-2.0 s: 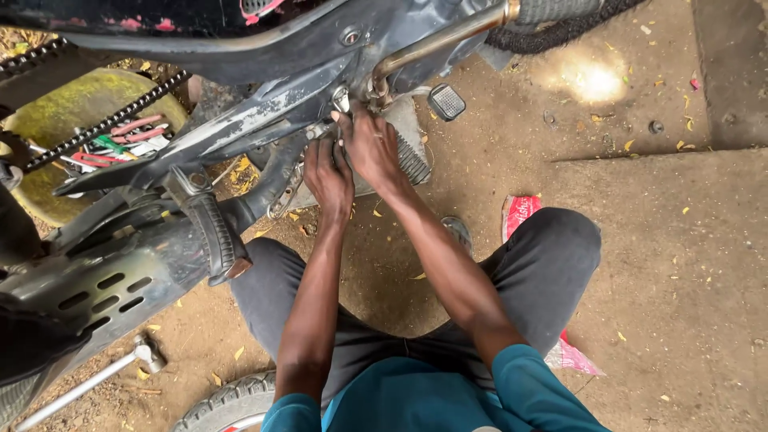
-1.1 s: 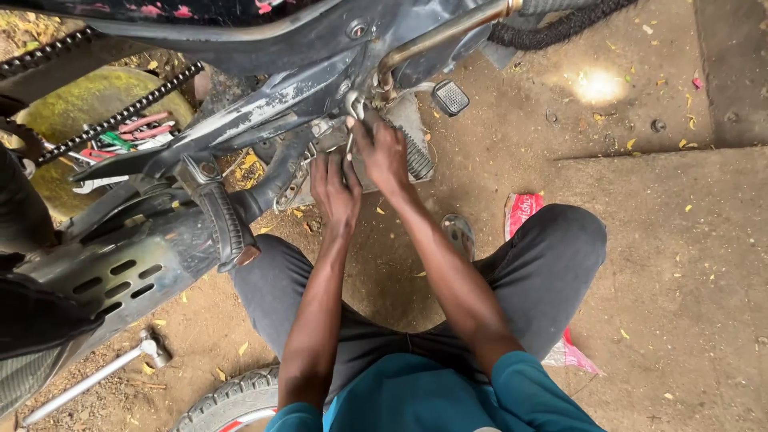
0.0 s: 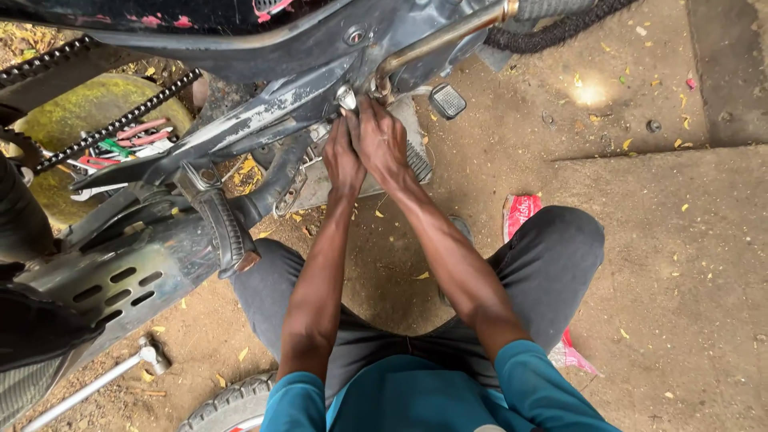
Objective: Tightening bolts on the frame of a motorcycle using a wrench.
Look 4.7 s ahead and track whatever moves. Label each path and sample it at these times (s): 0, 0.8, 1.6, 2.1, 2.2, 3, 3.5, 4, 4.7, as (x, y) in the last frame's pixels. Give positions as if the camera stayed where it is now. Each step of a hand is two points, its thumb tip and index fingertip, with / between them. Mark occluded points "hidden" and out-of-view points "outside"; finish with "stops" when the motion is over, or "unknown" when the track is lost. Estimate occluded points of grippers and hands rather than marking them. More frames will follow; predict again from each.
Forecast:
steel ring spanner: (350, 127) (348, 137) (356, 141) (370, 180) (390, 177) (355, 246) (333, 243) (372, 271) (382, 274)
left hand: (361, 129)/(346, 117) (339, 159)/(341, 149) (373, 143)/(352, 130) (362, 205)/(356, 191) (369, 213)/(363, 198) (330, 258)/(333, 248) (255, 224)/(245, 221) (268, 194)/(254, 187) (243, 181)/(241, 173)
right hand: (358, 112)/(361, 96) (350, 122)/(355, 113) (363, 120)/(365, 107) (375, 170)/(375, 163) (401, 160)/(401, 152) (356, 250)/(356, 233) (342, 245)/(328, 229) (384, 272)/(367, 252) (397, 273)/(377, 258)

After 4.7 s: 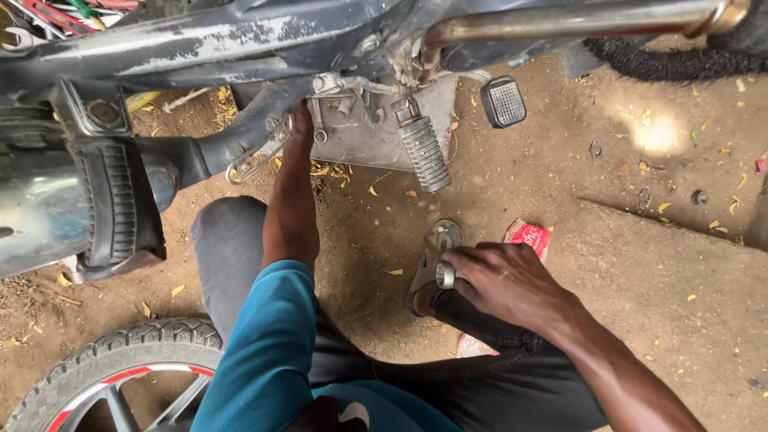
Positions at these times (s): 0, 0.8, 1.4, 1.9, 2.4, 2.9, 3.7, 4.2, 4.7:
steel ring spanner: (446, 275) (453, 269) (489, 253) (600, 258) outside (739, 321) (617, 239) (437, 155) (359, 133)
steel ring spanner: (318, 118) (342, 157) (379, 231) (459, 253) (583, 329) (607, 293) (311, 198) (281, 118) (265, 116)
left hand: (299, 92)/(300, 82) (356, 196)/(346, 199) (348, 284)/(365, 310) (389, 317)/(386, 317) (450, 335)/(442, 320) (386, 401)/(439, 259) (300, 236)/(294, 239) (291, 142)/(274, 133) (279, 164)/(263, 138)
right hand: (465, 281)/(447, 255) (468, 273)/(452, 251) (505, 263)/(495, 248) (602, 249)/(583, 201) outside outside (631, 216)/(634, 201) (491, 148)/(484, 148) (402, 136)/(395, 136)

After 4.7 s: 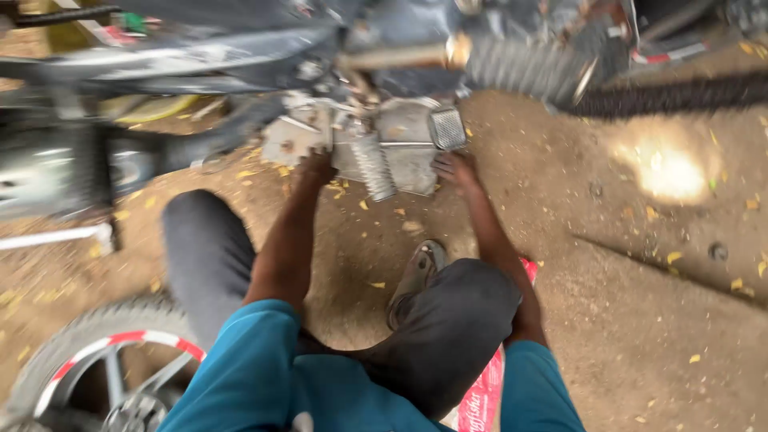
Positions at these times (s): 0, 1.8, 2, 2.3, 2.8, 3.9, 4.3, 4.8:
right hand: (447, 149)/(441, 149) (353, 234)/(326, 243) (351, 238)/(324, 247) (348, 240)/(321, 250) (323, 260)/(304, 269) (300, 267)/(290, 278) (302, 267)/(291, 278) (305, 262)/(297, 271)

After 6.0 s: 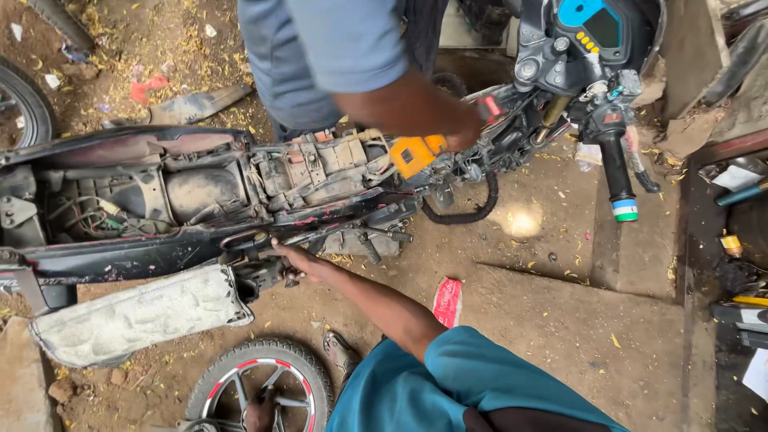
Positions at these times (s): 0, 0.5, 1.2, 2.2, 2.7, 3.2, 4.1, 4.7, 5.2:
yellow tool basin: hidden hidden hidden (174, 374) (174, 374) (174, 374) (174, 374) (372, 251) (364, 257)
left hand: (274, 381)/(277, 386) (279, 392)/(278, 396) (250, 421)/(248, 421) outside outside (77, 249)/(76, 239) (317, 202)/(323, 202) (333, 198)/(340, 200) (339, 219)/(345, 220)
right hand: (273, 240)/(263, 253) (270, 249)/(263, 261) (325, 241)/(324, 250) outside (120, 419)/(118, 426) (270, 286)/(262, 291) (336, 239)/(331, 239) (333, 253)/(342, 254) (329, 262)/(335, 260)

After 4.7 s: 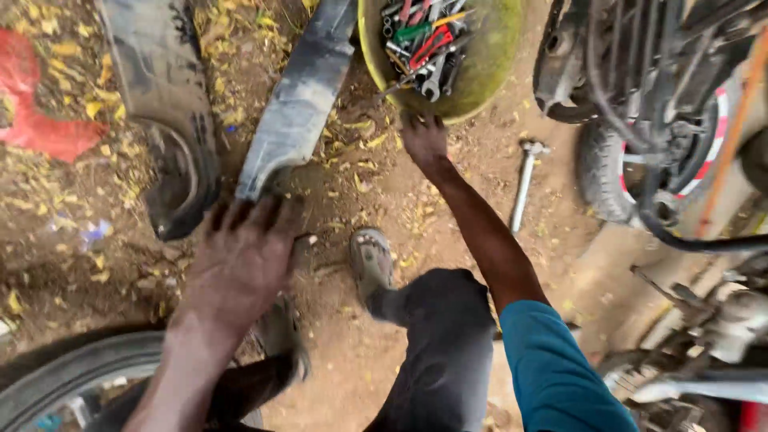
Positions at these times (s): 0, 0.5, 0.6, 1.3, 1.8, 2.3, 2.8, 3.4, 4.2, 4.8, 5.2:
long shiny ring spanner: hidden hidden hidden hidden hidden (467, 110) (442, 158) (474, 202) hidden hidden hidden
yellow tool basin: (439, 42) (440, 63) (443, 70) (457, 95) stops
left hand: (294, 240)/(297, 198) (355, 172)/(351, 146) (359, 167)/(354, 140) (324, 163)/(321, 140) (274, 175)/(271, 149) (303, 174)/(300, 145) (355, 180)/(350, 135) (367, 198)/(385, 140) unknown
right hand: (403, 129)/(408, 109) (415, 133)/(411, 117) (413, 137)/(409, 120) (443, 106)/(444, 100) (473, 117)/(473, 101) (485, 107)/(482, 104) (516, 166)/(502, 172) (616, 209)/(571, 210) unknown

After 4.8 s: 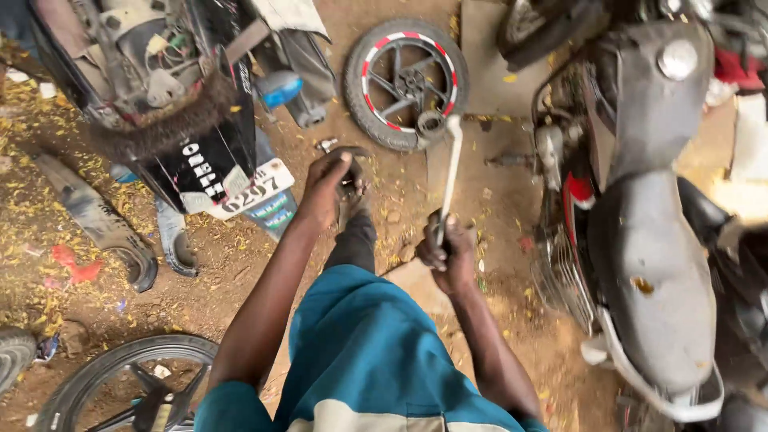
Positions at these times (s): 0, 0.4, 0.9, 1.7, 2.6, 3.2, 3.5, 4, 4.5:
long shiny ring spanner: (451, 180) (445, 17) outside outside hidden hidden hidden hidden hidden
left hand: (344, 152)/(364, 152) (352, 90)/(360, 93) outside outside outside outside outside outside outside
right hand: (454, 215)/(435, 229) (453, 61)/(428, 81) outside outside outside outside outside outside outside

